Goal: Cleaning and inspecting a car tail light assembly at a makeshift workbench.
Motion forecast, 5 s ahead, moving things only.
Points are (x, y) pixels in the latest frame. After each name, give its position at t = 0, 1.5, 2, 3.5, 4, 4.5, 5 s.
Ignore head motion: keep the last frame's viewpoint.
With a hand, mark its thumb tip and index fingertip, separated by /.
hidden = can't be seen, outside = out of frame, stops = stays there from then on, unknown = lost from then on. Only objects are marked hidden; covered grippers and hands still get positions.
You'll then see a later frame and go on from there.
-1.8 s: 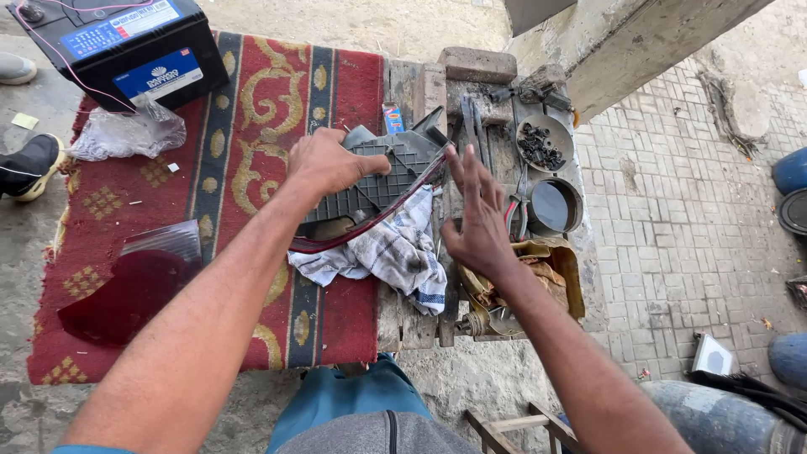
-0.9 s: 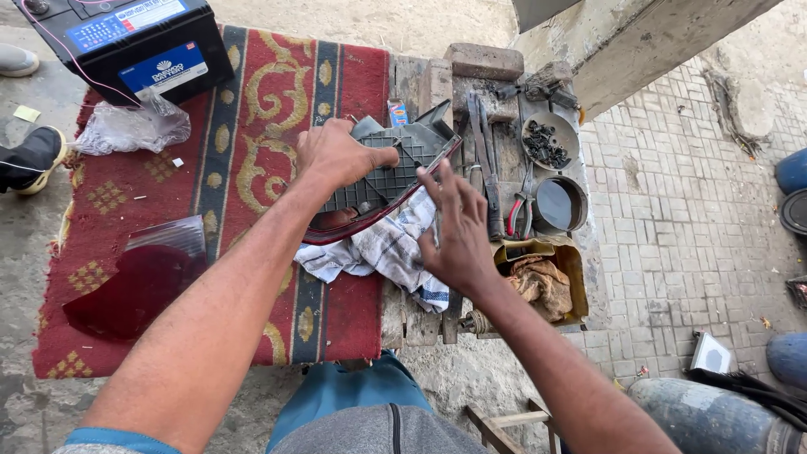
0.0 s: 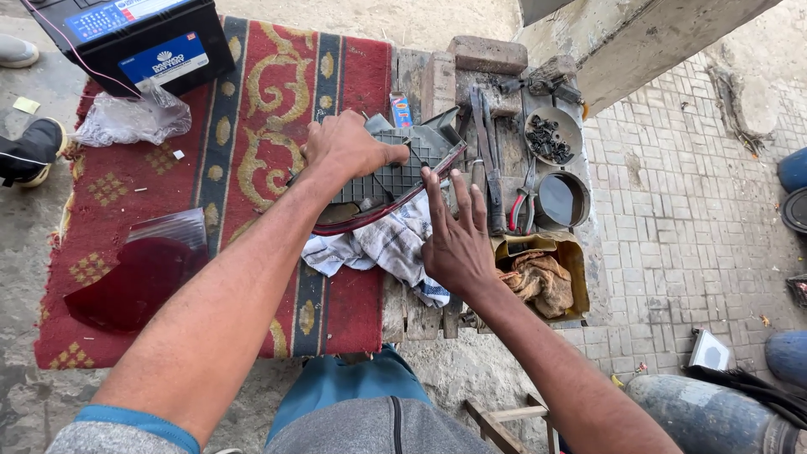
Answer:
left hand: (413, 157)/(365, 144) (416, 157)/(364, 149) (419, 162)/(365, 136) (421, 158)/(371, 142) (421, 153)/(367, 141) (421, 155)/(371, 147) (427, 170)/(381, 145)
right hand: (437, 241)/(432, 175) (470, 235)/(456, 225) (452, 251)/(452, 231) (432, 250)/(446, 173) (414, 253)/(425, 171) (448, 223)/(472, 136) (454, 241)/(467, 169)

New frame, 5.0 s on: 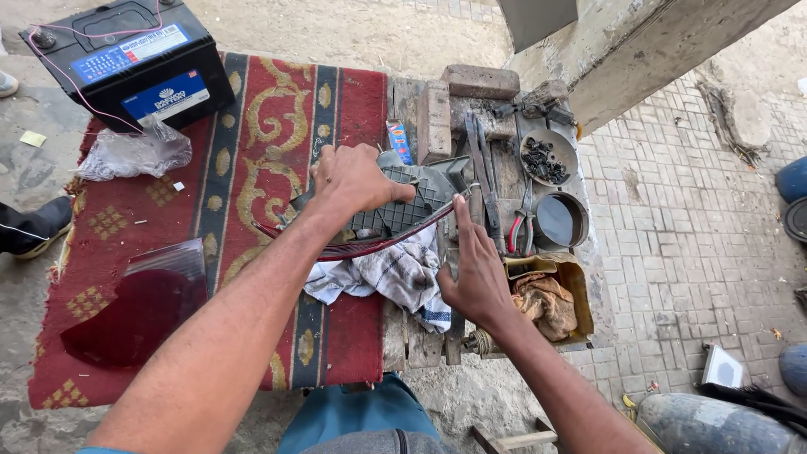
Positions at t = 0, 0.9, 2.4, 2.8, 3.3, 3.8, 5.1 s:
red car tail light assembly: (378, 212) (377, 211) (380, 204) (384, 210) (388, 198) (409, 207) (395, 235)
left hand: (421, 199)/(375, 174) (406, 195)/(364, 179) (408, 186)/(372, 181) (408, 188)/(380, 177) (379, 163)/(357, 172) (358, 193)/(368, 182) (383, 208)/(386, 200)
right hand: (451, 269)/(461, 198) (452, 261)/(433, 204) (448, 266)/(440, 196) (472, 228)/(488, 153) (430, 283)/(409, 228) (488, 183)/(519, 136) (421, 216)/(451, 133)

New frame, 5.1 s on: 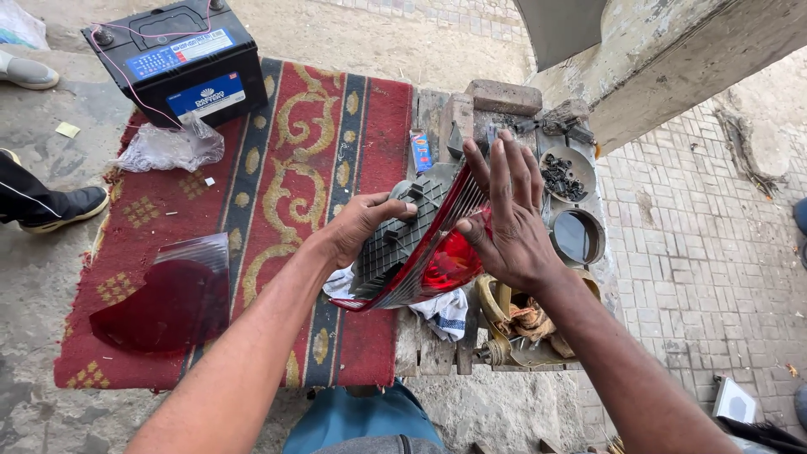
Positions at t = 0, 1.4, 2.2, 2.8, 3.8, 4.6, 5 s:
red car tail light assembly: (422, 240) (486, 208) (458, 180) (417, 199) (422, 172) (432, 173) (430, 173)
left hand: (413, 212)/(415, 206) (435, 193)/(449, 190) (376, 146)/(394, 143) (423, 170)/(418, 189) (409, 136)/(407, 167) (407, 120)/(402, 149) (405, 116)/(408, 149)
right hand: (455, 221)/(491, 144) (558, 146)/(537, 133) (495, 149)/(494, 49) (447, 133)/(477, 57) (503, 182)/(529, 149) (475, 162)/(546, 107) (483, 127)/(543, 80)

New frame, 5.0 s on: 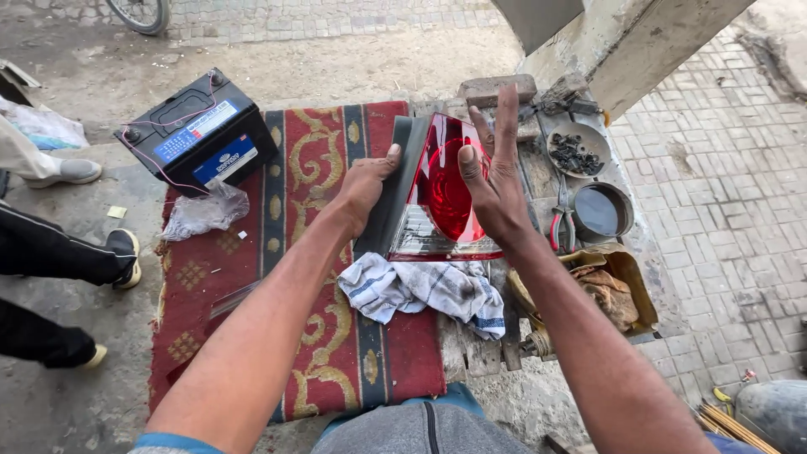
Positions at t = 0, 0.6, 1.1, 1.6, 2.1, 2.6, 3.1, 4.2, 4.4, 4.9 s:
red car tail light assembly: (435, 189) (435, 201) (428, 202) (432, 200) (418, 224) (412, 216) (399, 199) (367, 200) (355, 203) (349, 204)
left hand: (399, 144)/(410, 172) (415, 149)/(422, 188) (407, 149)/(413, 186) (391, 154)/(400, 189) (372, 161)/(377, 203) (362, 155)/(373, 196) (334, 145)/(352, 182) (329, 184)/(337, 186) (314, 179)/(320, 191) (454, 181)/(457, 170)
right hand: (467, 147)/(516, 88) (441, 147)/(491, 88) (422, 205)/(448, 127) (421, 290)/(427, 208) (468, 201)/(523, 118) (468, 206)/(518, 141) (586, 198)/(545, 200) (598, 267)/(541, 272) (606, 277)/(550, 278) (627, 252)/(578, 250)

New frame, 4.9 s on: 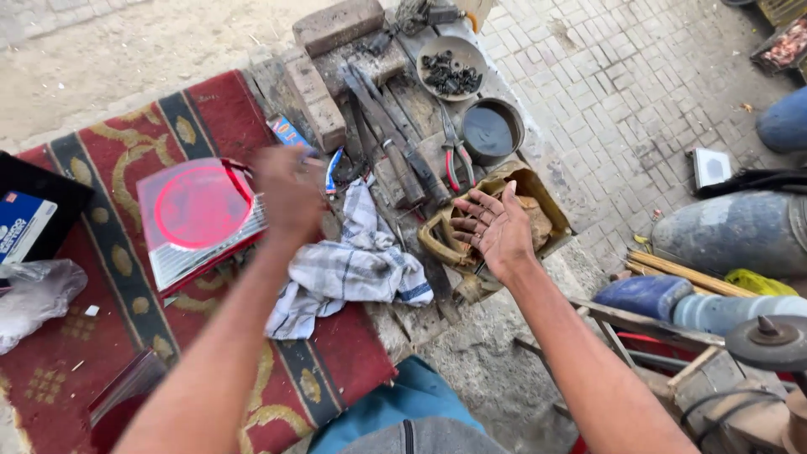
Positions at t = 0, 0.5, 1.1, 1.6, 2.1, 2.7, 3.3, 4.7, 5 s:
orange rag: (530, 222) (513, 216) (519, 186) (524, 186) (506, 210) (498, 188) (485, 211) (538, 199) (518, 225)
left hand: (309, 164)/(307, 150) (491, 246)/(487, 247) (513, 166)/(501, 161) (518, 177)/(523, 145) (500, 145)/(498, 195) (507, 166)/(510, 159) (479, 159)/(481, 186) (509, 156)/(538, 170) (493, 151)/(512, 178)
right hand: (514, 183)/(470, 193) (581, 132)/(534, 144) (562, 143)/(535, 143) (584, 155)/(511, 179) (571, 166)/(482, 173) (522, 158)/(494, 156) (526, 180)/(487, 194) (512, 191)/(513, 184) (520, 179)/(531, 206)

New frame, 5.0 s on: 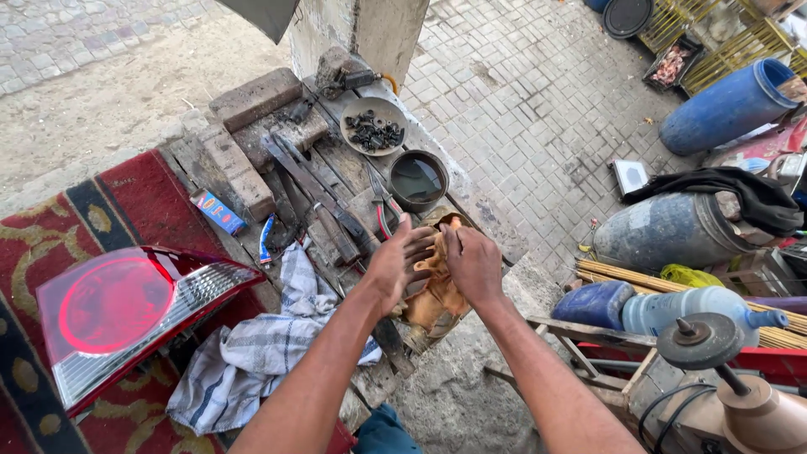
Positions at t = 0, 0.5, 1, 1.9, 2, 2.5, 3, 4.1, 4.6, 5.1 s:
orange rag: (438, 280) (443, 266) (438, 296) (449, 265) stops
white cloth with blue stripes: (262, 344) (262, 344) (262, 344) (282, 355) (272, 354) (275, 356) (270, 341) (268, 354) (282, 371) (267, 381)
left hand: (405, 213)/(432, 231) (378, 228)/(406, 240) (425, 251)/(438, 260) (274, 319)/(272, 327) (267, 306)/(263, 316) (289, 315)/(299, 298) (243, 308)/(250, 285) (268, 341)/(266, 322) (216, 311)/(218, 305) (7, 332)/(13, 349)
right hand: (441, 230)/(456, 253) (450, 278)/(441, 263) (447, 258)/(453, 270) (319, 353)/(322, 347) (309, 351)/(310, 347) (299, 300)/(304, 300) (328, 305)/(331, 270) (308, 290)/(322, 262) (327, 330)/(335, 332) (273, 296)/(279, 294)

